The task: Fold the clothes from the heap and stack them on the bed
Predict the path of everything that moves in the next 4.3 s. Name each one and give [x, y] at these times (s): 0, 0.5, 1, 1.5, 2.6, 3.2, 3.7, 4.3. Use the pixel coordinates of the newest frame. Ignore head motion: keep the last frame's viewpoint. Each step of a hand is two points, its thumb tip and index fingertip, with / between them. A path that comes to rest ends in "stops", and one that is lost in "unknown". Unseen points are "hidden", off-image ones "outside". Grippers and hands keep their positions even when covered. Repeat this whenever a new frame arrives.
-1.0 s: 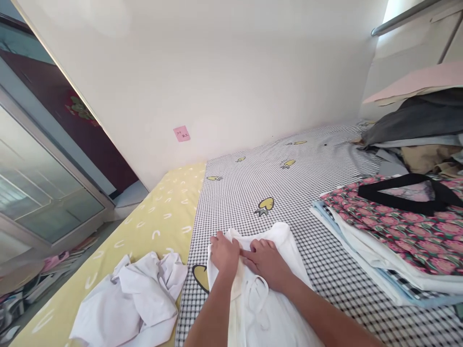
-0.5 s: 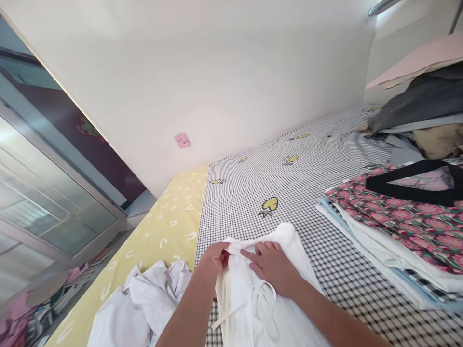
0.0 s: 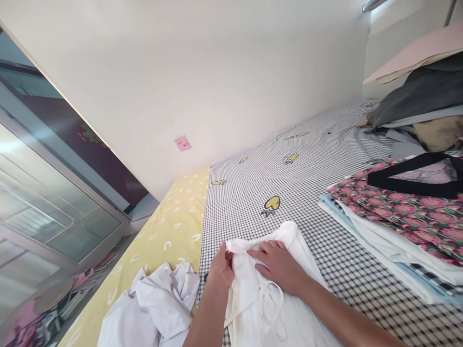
white garment with ribbon ties: [275, 297] [275, 298] [274, 295] [272, 284] [278, 290] [283, 292] [278, 294] [278, 294]
right hand: [257, 263]/[247, 253] [259, 267]/[247, 258] [271, 246]/[258, 229] [274, 241]/[263, 239] unknown

